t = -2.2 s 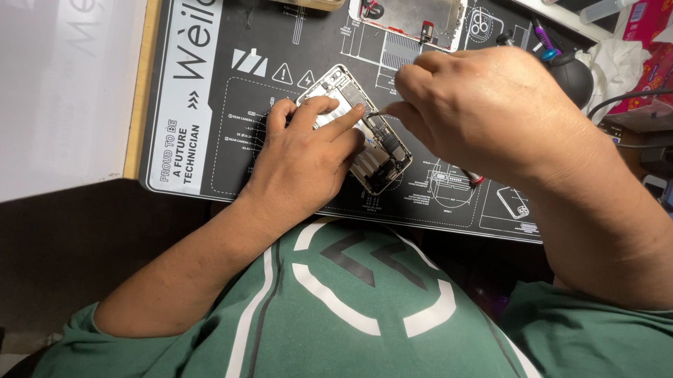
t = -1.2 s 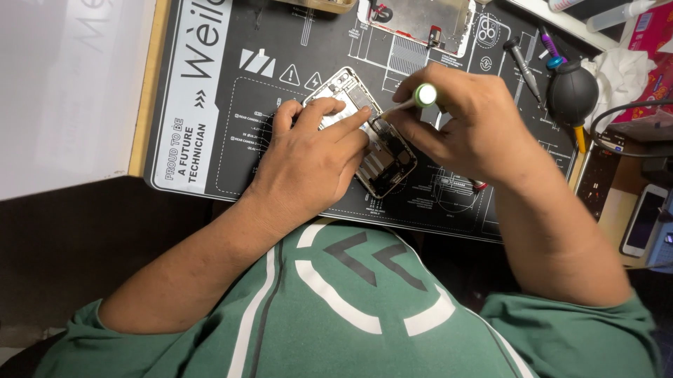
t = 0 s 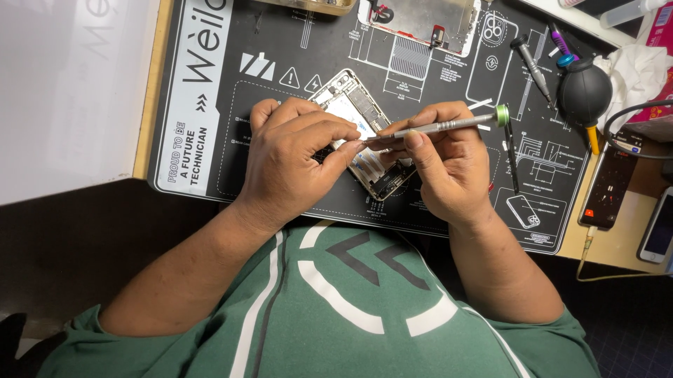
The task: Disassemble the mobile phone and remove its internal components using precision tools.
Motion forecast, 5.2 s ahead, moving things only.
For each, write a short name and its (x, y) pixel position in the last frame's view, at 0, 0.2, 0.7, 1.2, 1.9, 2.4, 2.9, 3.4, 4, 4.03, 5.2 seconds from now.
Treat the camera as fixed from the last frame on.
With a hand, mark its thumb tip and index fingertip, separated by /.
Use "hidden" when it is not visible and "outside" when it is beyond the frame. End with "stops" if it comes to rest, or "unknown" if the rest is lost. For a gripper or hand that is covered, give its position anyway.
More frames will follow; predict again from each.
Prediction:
silver precision screwdriver with green cap: (442, 126) (442, 127) (434, 132) (431, 134) (453, 72) (410, 64) (404, 66) (383, 59) (368, 73) (367, 73) (394, 69)
left hand: (357, 137)/(351, 146) (359, 139)/(352, 145) (357, 140)/(353, 145) (355, 139)/(351, 147) (379, 162)/(378, 119) (379, 169)/(364, 137) (377, 168)/(362, 142) (379, 169)/(366, 136) (374, 165)/(370, 123) stops
right hand: (413, 137)/(418, 125) (413, 137)/(416, 124) (403, 141)/(406, 131) (399, 143)/(401, 131) (417, 81)/(423, 72) (377, 77)/(386, 72) (371, 80)/(385, 76) (364, 78)/outside (366, 48)/(428, 53) (366, 55)/(415, 47) (383, 76)/(406, 66)

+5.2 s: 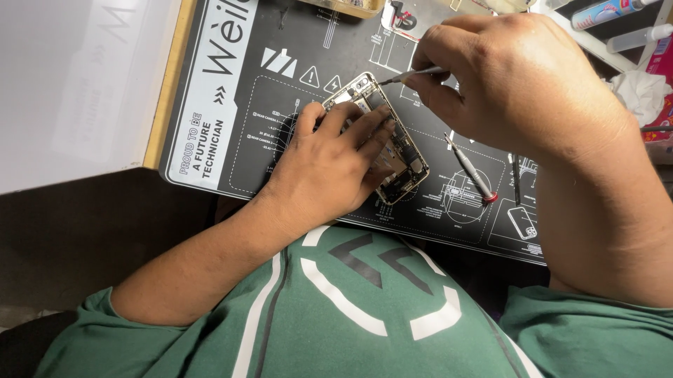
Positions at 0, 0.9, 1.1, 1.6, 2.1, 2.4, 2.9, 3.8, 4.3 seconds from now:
silver precision screwdriver with green cap: (423, 72) (417, 76) (415, 75) (407, 69) (413, 64) (415, 63) (394, 78) (507, 89) (520, 82)
left hand: (395, 167)/(390, 124) (395, 168)/(390, 123) (395, 167)/(390, 122) (389, 167)/(389, 124) (391, 166)/(389, 123) (391, 167)/(389, 122) (393, 168)/(392, 123) (398, 167)/(400, 128) (404, 162)/(404, 120)
right hand: (412, 79)/(435, 70) (407, 83)/(423, 74) (402, 84)/(424, 73) (400, 79)/(436, 59) (397, 74)/(449, 65) (395, 73)/(440, 62) (393, 77)/(423, 74) (486, 103)/(485, 93) (495, 100)/(496, 84)

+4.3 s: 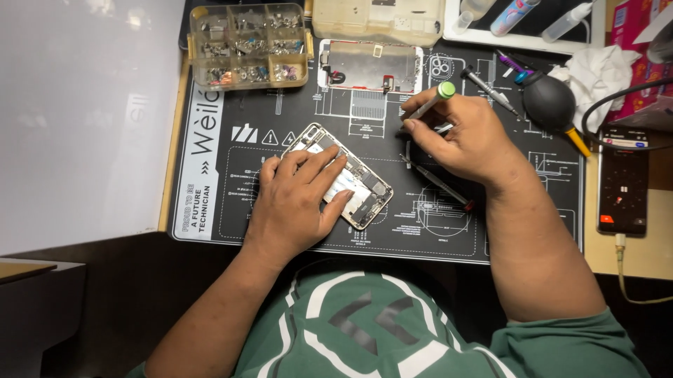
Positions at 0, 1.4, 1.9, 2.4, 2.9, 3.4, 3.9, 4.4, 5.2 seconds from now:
silver precision screwdriver with green cap: (425, 107) (430, 97) (457, 71) (473, 48) (458, 49) (451, 57) (446, 66) (444, 69) (440, 80)
left hand: (349, 192)/(344, 159) (231, 141)/(228, 140) (256, 156)/(256, 152) (295, 10)/(304, 1) outside outside (296, 122)/(300, 116) (309, 138)/(308, 138) (306, 139)/(308, 134)
right hand: (411, 126)/(407, 113) (409, 114)/(408, 103) (442, 82)/(433, 96) (449, 65)/(490, 93) (441, 68)/(471, 87) (438, 73)/(463, 90) (434, 86)/(460, 102) (431, 89)/(458, 103) (427, 96)/(451, 108)

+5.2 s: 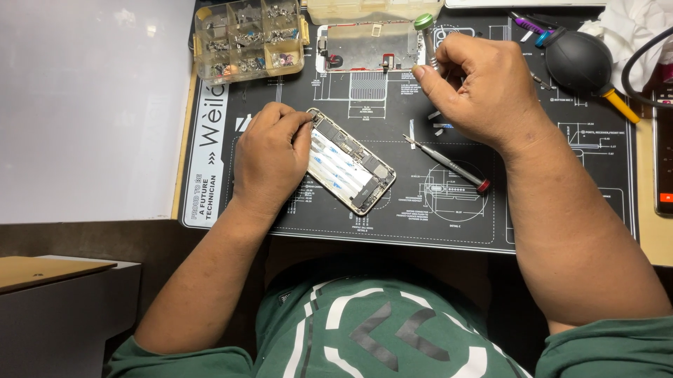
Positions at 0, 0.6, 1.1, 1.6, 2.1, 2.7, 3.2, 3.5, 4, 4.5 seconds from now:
silver precision screwdriver with green cap: (431, 53) (428, 59) (416, 71) (409, 78) (408, 80) (402, 89) stops
left hand: (306, 123)/(309, 118) (304, 124)/(310, 124) (294, 129)/(301, 102) (300, 116)/(307, 116) (302, 115)/(311, 113) (304, 120)/(310, 116) (308, 119)/(307, 121) (302, 115)/(311, 114) (297, 121)/(305, 120) (304, 121)/(297, 134)
right hand: (419, 71)/(445, 80) (416, 75)/(444, 80) (410, 86)/(439, 93) (404, 93)/(434, 96) (403, 95)/(431, 96) (399, 100)/(426, 103) stops

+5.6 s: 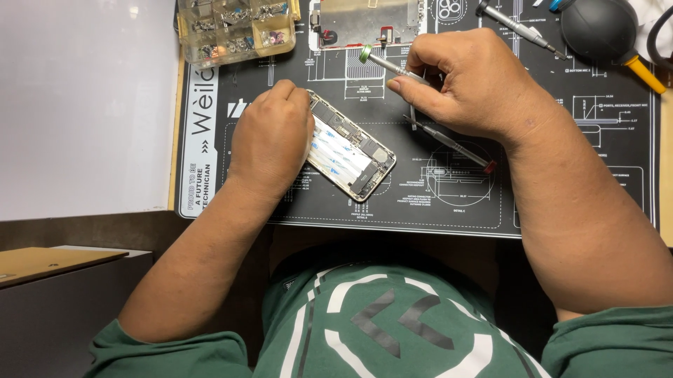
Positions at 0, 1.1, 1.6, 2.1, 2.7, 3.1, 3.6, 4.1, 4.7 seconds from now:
silver precision screwdriver with green cap: (402, 71) (407, 70) (409, 69) (410, 69) (398, 91) (376, 83) hidden hidden hidden
left hand: (297, 113)/(296, 120) (297, 108)/(298, 112) (309, 106)/(298, 112) (310, 126)/(320, 96) (288, 112)/(307, 102) (285, 108)/(307, 103) (288, 107)/(309, 115) (292, 105)/(308, 124) (291, 101)/(308, 119)
right hand: (395, 85)/(426, 84) (401, 85)/(430, 82) (402, 84)/(427, 80) (404, 84)/(431, 81) (400, 100)/(414, 99) (382, 92)/(373, 77) (341, 100)/(331, 95) (342, 105)/(334, 98) (353, 101)/(334, 96)

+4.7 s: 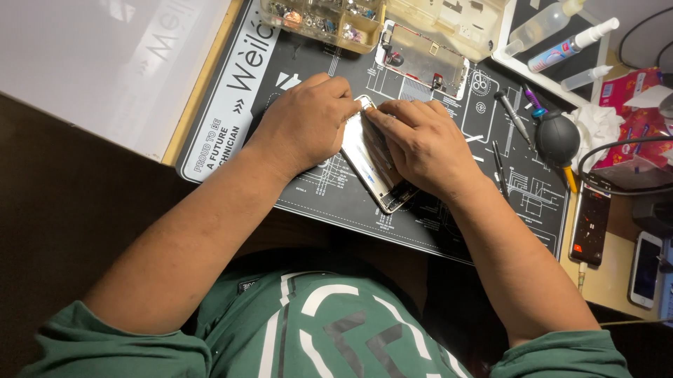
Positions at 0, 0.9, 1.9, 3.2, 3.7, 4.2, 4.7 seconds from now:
left hand: (335, 104)/(340, 127) (338, 113)/(347, 120) (339, 114)/(350, 120) (339, 114)/(347, 123) (340, 111)/(350, 120) (340, 112)/(353, 120) (341, 113)/(347, 124)

